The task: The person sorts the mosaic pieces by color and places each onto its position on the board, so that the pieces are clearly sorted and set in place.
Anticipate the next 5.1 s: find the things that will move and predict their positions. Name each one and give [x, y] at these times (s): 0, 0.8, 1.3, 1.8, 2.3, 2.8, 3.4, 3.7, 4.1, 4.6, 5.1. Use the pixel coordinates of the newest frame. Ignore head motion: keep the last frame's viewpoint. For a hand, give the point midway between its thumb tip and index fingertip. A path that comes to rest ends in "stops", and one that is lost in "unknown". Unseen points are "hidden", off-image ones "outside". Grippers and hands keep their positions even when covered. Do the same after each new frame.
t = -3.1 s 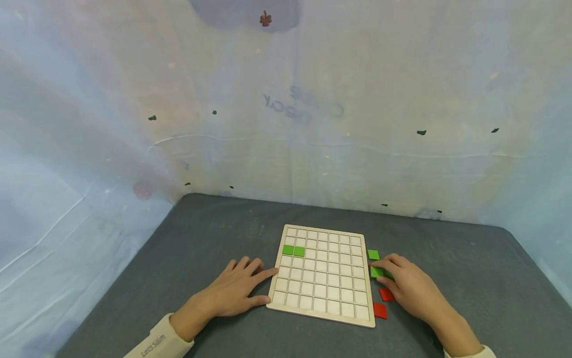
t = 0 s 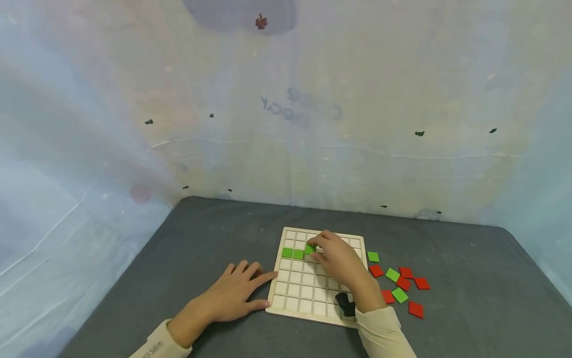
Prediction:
right hand: [306, 253] [304, 258] [304, 259] [304, 260] [321, 260] [363, 260] [369, 260] [375, 261] [373, 257] [371, 259] [374, 262]

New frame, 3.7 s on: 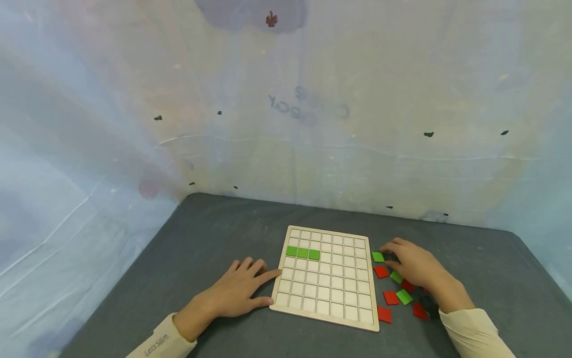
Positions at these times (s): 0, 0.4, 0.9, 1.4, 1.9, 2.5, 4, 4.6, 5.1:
green square mosaic tile: [378, 257] [378, 257] [378, 258] [383, 259] [385, 260] [385, 263] [384, 266] [381, 265] [371, 266]
right hand: [380, 261] [377, 258] [375, 260] [379, 263] [381, 263] [380, 267] [379, 270] [376, 269] [367, 269]

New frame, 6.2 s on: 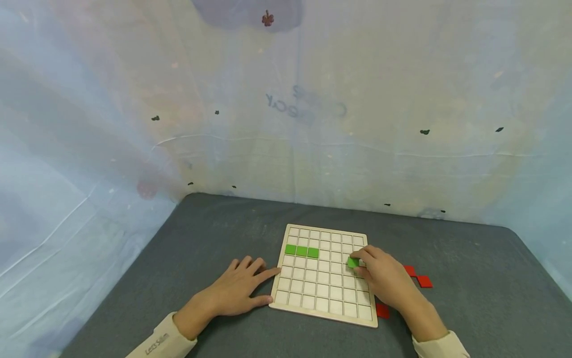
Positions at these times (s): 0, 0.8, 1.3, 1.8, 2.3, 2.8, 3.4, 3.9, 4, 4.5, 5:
green square mosaic tile: [353, 263] [348, 260] [341, 257] [335, 252] [333, 250] [327, 252] stops
right hand: [349, 267] [343, 263] [338, 260] [332, 256] [329, 253] [322, 256] [321, 258] [320, 258] [320, 258] [319, 258] [326, 256]

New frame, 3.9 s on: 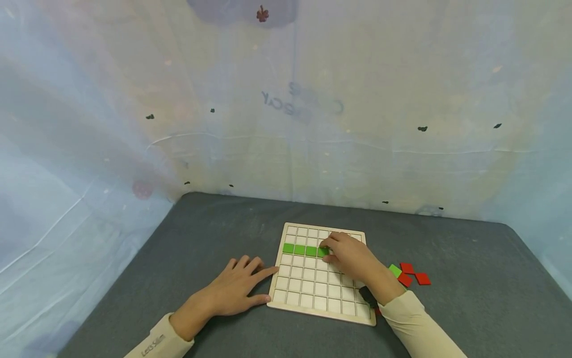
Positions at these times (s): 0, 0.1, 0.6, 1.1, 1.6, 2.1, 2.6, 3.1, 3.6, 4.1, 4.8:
right hand: [318, 257] [318, 257] [317, 256] [324, 254] [338, 264] [354, 279] [369, 289] [390, 293] [394, 295] stops

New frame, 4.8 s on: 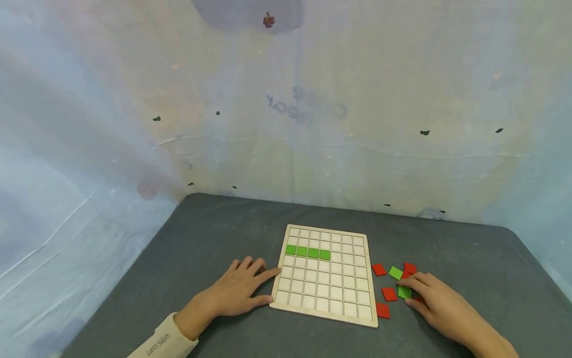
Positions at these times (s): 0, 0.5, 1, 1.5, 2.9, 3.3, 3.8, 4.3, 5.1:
green square mosaic tile: [405, 292] [405, 292] [405, 292] [405, 292] [410, 284] [410, 284] [410, 284] [404, 284] [389, 283]
right hand: [398, 296] [397, 296] [399, 295] [399, 295] [403, 286] [404, 285] [403, 286] [397, 284] [382, 287]

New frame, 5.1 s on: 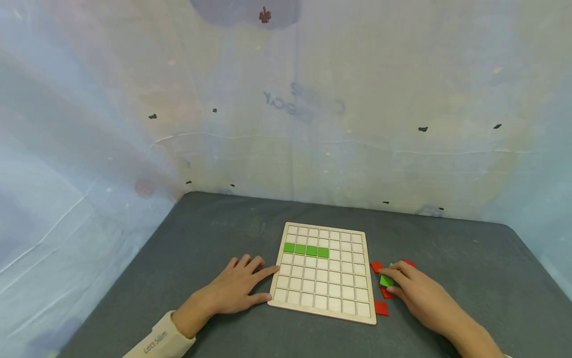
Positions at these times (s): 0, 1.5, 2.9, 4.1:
green square mosaic tile: [387, 280] [368, 275] [350, 260] [338, 247]
right hand: [380, 284] [361, 280] [345, 264] [333, 251]

